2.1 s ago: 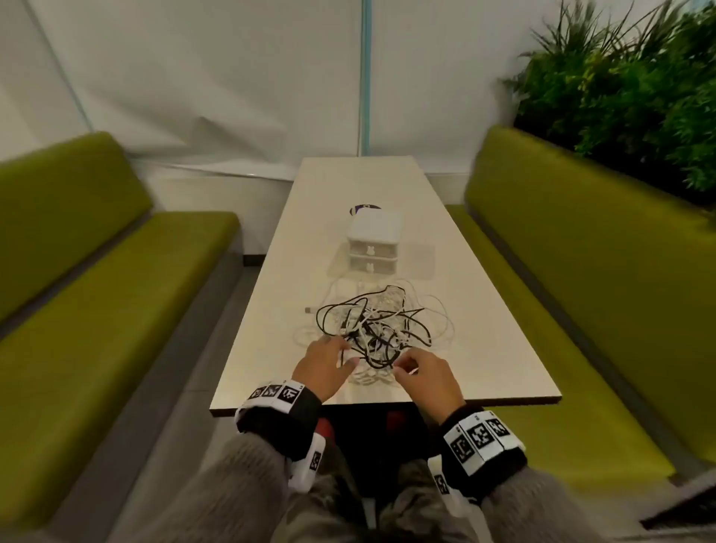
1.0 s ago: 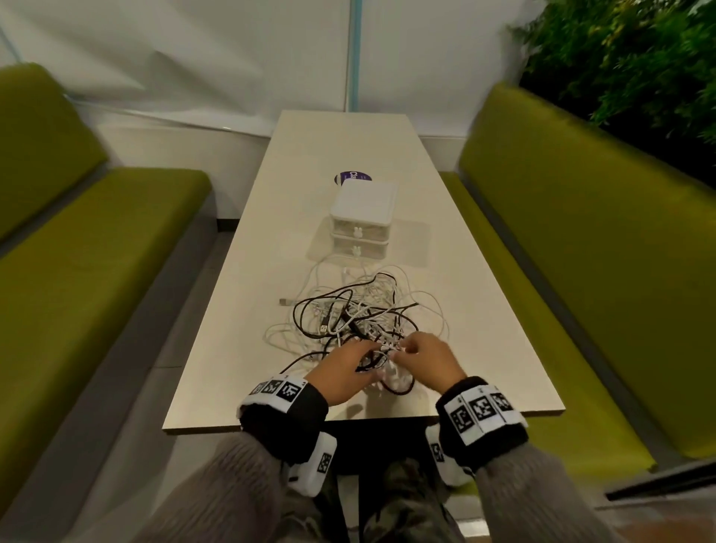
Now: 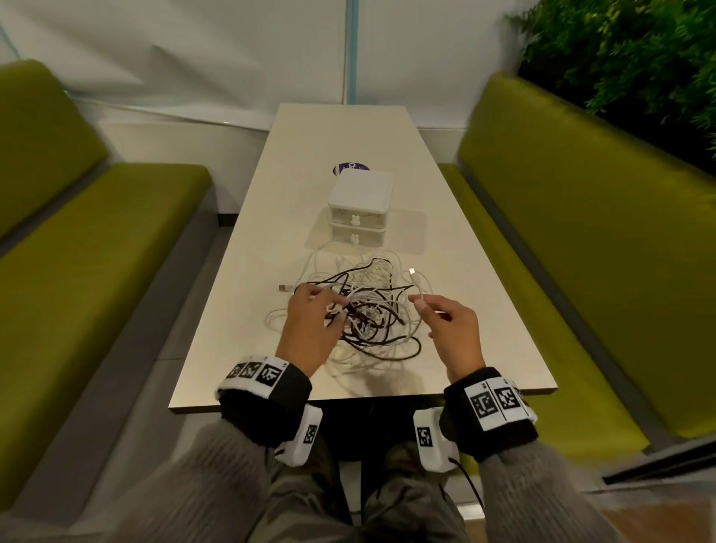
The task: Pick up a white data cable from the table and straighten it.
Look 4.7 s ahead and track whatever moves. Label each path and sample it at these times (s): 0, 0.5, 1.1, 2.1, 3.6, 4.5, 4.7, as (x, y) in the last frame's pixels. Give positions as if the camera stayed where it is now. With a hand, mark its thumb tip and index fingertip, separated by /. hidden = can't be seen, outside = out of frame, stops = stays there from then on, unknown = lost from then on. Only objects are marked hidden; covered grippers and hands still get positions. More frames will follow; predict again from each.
white USB cable: (386, 300) (430, 305) (469, 264) (471, 312) (408, 292) (383, 320) (387, 317)
black data cable: (369, 313) (346, 304) (333, 265) (322, 304) stops
tangle of white and black cables: (364, 305) (355, 303) (339, 267) (335, 289) stops
left hand: (342, 310)/(347, 299) (396, 354)/(399, 348) (353, 304)/(345, 288) (361, 318)/(352, 330) (379, 308)/(388, 308) (384, 313)/(391, 321) (386, 326)/(387, 335)
right hand: (417, 300)/(410, 299) (465, 278)/(466, 280) (586, 245)/(587, 243) (695, 242)/(662, 263) (454, 250)/(437, 264) (386, 293)/(380, 317) (400, 297)/(388, 304)

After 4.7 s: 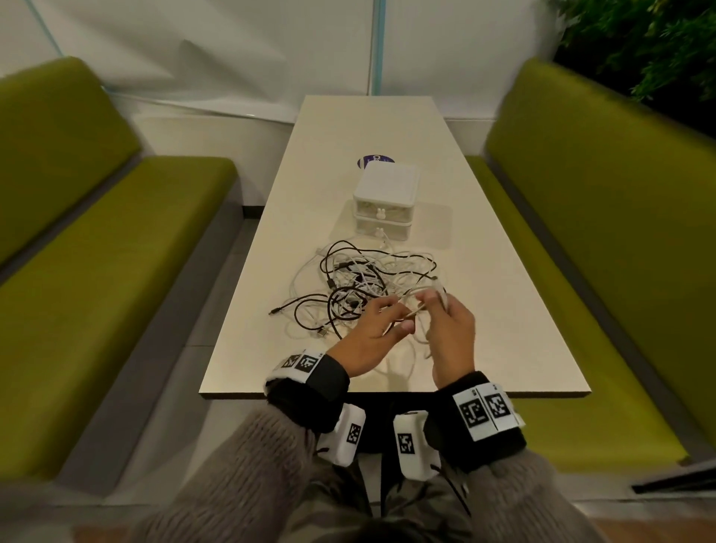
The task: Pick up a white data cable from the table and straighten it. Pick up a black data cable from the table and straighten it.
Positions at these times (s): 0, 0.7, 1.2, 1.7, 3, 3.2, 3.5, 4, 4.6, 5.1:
white USB cable: (414, 312) (474, 282) (351, 315) (352, 412) (304, 373) (332, 332) (341, 314) (314, 291) (307, 341) (310, 343)
left hand: (413, 322)/(413, 330) (359, 324)/(362, 325) (241, 311)/(251, 319) (227, 297)/(231, 306) (330, 286)/(302, 286) (356, 325)/(354, 316) (253, 334)/(246, 345) (207, 324)/(198, 298) (289, 325)/(289, 328) (308, 340)/(314, 330)
right hand: (427, 292)/(415, 299) (521, 295)/(503, 303) (429, 307)/(406, 315) (372, 316)/(373, 316) (377, 291)/(380, 290) (407, 276)/(406, 274) (525, 261)/(507, 275) (471, 277)/(457, 277) (417, 296)/(408, 296) (410, 290)/(400, 289)

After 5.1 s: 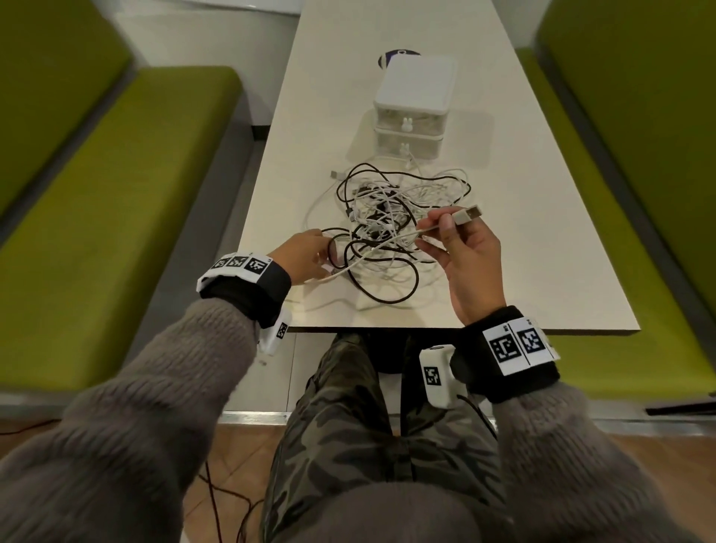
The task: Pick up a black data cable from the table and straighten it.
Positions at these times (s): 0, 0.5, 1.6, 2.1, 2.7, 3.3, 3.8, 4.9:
white USB cable: (327, 279) (320, 282) (313, 281) (242, 296) (388, 233) (355, 252) (328, 259) (325, 261)
white USB cable: (315, 202) (321, 192) (321, 195) (402, 225) (412, 221) (403, 196) (392, 214) (415, 227)
black data cable: (378, 233) (378, 233) (378, 233) (378, 233) (378, 233) (377, 221) (362, 209) (365, 216)
tangle of white and black cables: (386, 216) (386, 216) (386, 216) (386, 216) (386, 216) (389, 209) (368, 203) (370, 211)
left hand: (326, 273)/(332, 262) (304, 228)/(305, 223) (327, 170)/(318, 169) (398, 234)/(399, 222) (372, 236)/(369, 242) (350, 141)/(360, 144) (342, 166)/(341, 164) (352, 187)/(346, 197)
right hand: (442, 218)/(430, 217) (445, 225)/(434, 222) (407, 216)/(392, 221) (403, 228)/(393, 245) (459, 205)/(447, 208) (469, 196)/(462, 199) (439, 209)/(431, 215) (504, 170)/(493, 174)

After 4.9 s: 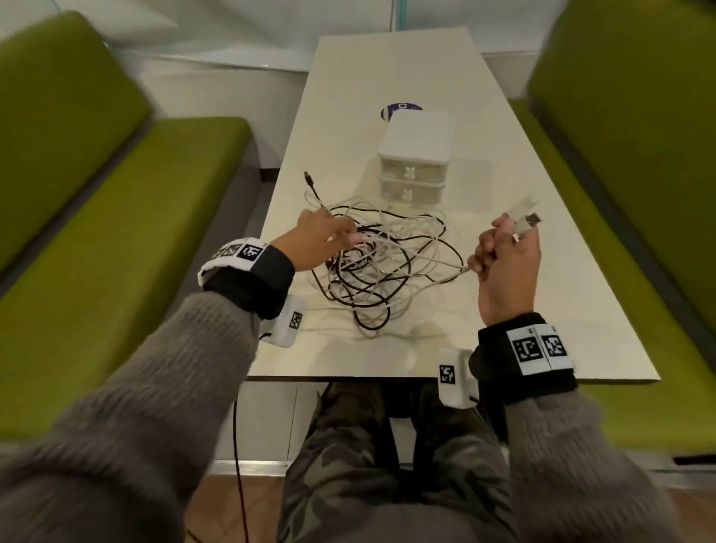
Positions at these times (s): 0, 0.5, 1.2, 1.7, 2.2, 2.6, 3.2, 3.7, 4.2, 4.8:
white USB cable: (330, 309) (395, 364) (370, 354) (255, 344) (389, 300) (414, 306) (384, 325) (246, 340) (384, 288) (386, 313)
white USB cable: (420, 274) (436, 228) (415, 241) (418, 245) (427, 229) (449, 253) (405, 242) (421, 253) (430, 221) (423, 172)
black data cable: (369, 263) (381, 294) (369, 292) (369, 292) (377, 245) (384, 244) (376, 258) (374, 242) (390, 220) (379, 233)
tangle of white and black cables: (375, 257) (394, 283) (383, 294) (374, 265) (389, 251) (393, 250) (392, 269) (392, 265) (387, 242) (377, 239)
left hand: (357, 235)/(351, 244) (421, 214)/(421, 231) (396, 245)/(397, 256) (400, 275)/(397, 262) (379, 242)/(379, 223) (370, 214)/(380, 230) (404, 239)/(407, 253) (391, 263)/(391, 256) (387, 238)/(385, 217) (359, 135)/(368, 137)
right hand: (506, 220)/(496, 224) (417, 216)/(423, 230) (395, 249)/(400, 246) (407, 243)/(405, 247) (458, 212)/(450, 223) (518, 212)/(508, 223) (401, 226)/(400, 244) (429, 224)/(426, 236) (467, 220)/(458, 232) (455, 224)/(446, 239)

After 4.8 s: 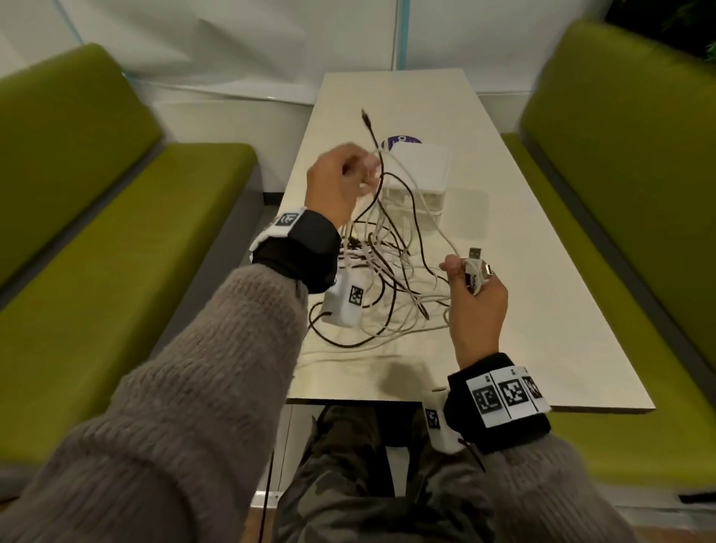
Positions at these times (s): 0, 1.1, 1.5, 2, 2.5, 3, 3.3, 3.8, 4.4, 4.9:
white USB cable: (386, 336) (386, 330) (393, 323) (424, 295) (391, 329) (391, 326) (368, 364) (354, 377) (339, 364) (380, 354)
white USB cable: (423, 202) (447, 229) (475, 244) (478, 241) (404, 237) (451, 258) (411, 280) (374, 288) (361, 318) (379, 343)
black data cable: (380, 257) (380, 278) (379, 255) (400, 244) (373, 250) (384, 260) (375, 259) stops
tangle of white and black cables: (378, 263) (386, 281) (380, 271) (394, 253) (384, 264) (382, 264) (371, 258) stops
left hand: (363, 167)/(372, 169) (405, 245)/(411, 234) (382, 271)/(392, 272) (396, 229)/(402, 234) (414, 248)/(415, 260) (378, 222)/(379, 246) (296, 253)/(306, 253) (307, 268)/(299, 248) (317, 314)/(307, 324) (374, 351)/(345, 371)
right hand: (453, 251)/(444, 266) (416, 250)/(408, 264) (452, 256)/(438, 267) (517, 231)/(502, 247) (406, 246)/(414, 269) (496, 251)/(485, 265) (477, 269)/(458, 282) (414, 296)/(437, 298) (482, 296)/(481, 291) (491, 268)/(469, 289)

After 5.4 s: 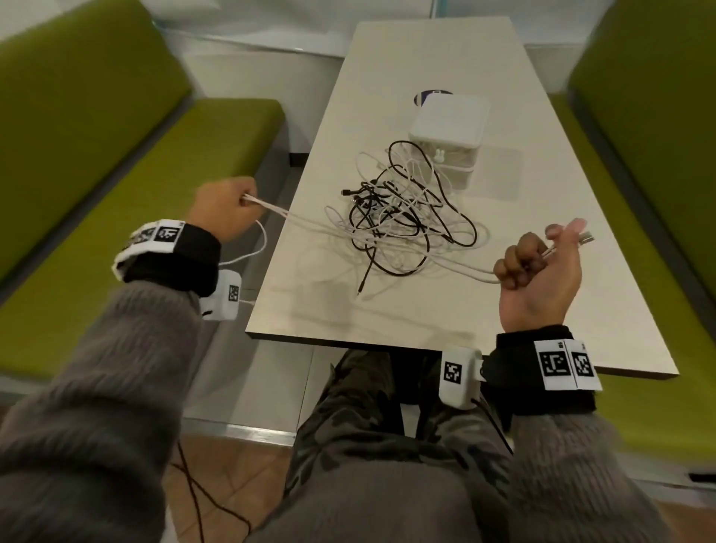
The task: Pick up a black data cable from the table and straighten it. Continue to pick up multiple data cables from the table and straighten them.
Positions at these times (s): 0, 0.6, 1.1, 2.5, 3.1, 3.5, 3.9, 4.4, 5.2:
white USB cable: (358, 240) (430, 277) (381, 264) (358, 290) (372, 295) (379, 291) (373, 292) (371, 286) (395, 276)
white USB cable: (358, 235) (430, 275) (381, 263) (364, 263) (378, 277) (386, 276) (381, 275) (384, 270) (401, 270)
black data cable: (401, 213) (401, 213) (401, 213) (401, 213) (401, 213) (409, 205) (401, 205) (412, 181) (430, 244)
tangle of white and black cables: (396, 208) (396, 208) (396, 208) (396, 208) (399, 202) (402, 197) (401, 200) (411, 189) (401, 212)
left hand: (259, 202)/(251, 210) (438, 281)/(425, 295) (293, 237)/(285, 258) (354, 241)/(358, 243) (386, 259)/(419, 243) (380, 240)/(402, 242) (384, 133)/(388, 146) (428, 74)/(436, 79) (395, 245)/(392, 249)
right hand: (568, 223)/(547, 243) (487, 225)/(463, 246) (550, 222)/(546, 257) (485, 238)/(481, 220) (500, 229)/(485, 240) (503, 234)/(489, 244) (504, 233)/(491, 244) (508, 233)/(491, 243) (524, 228)/(511, 231)

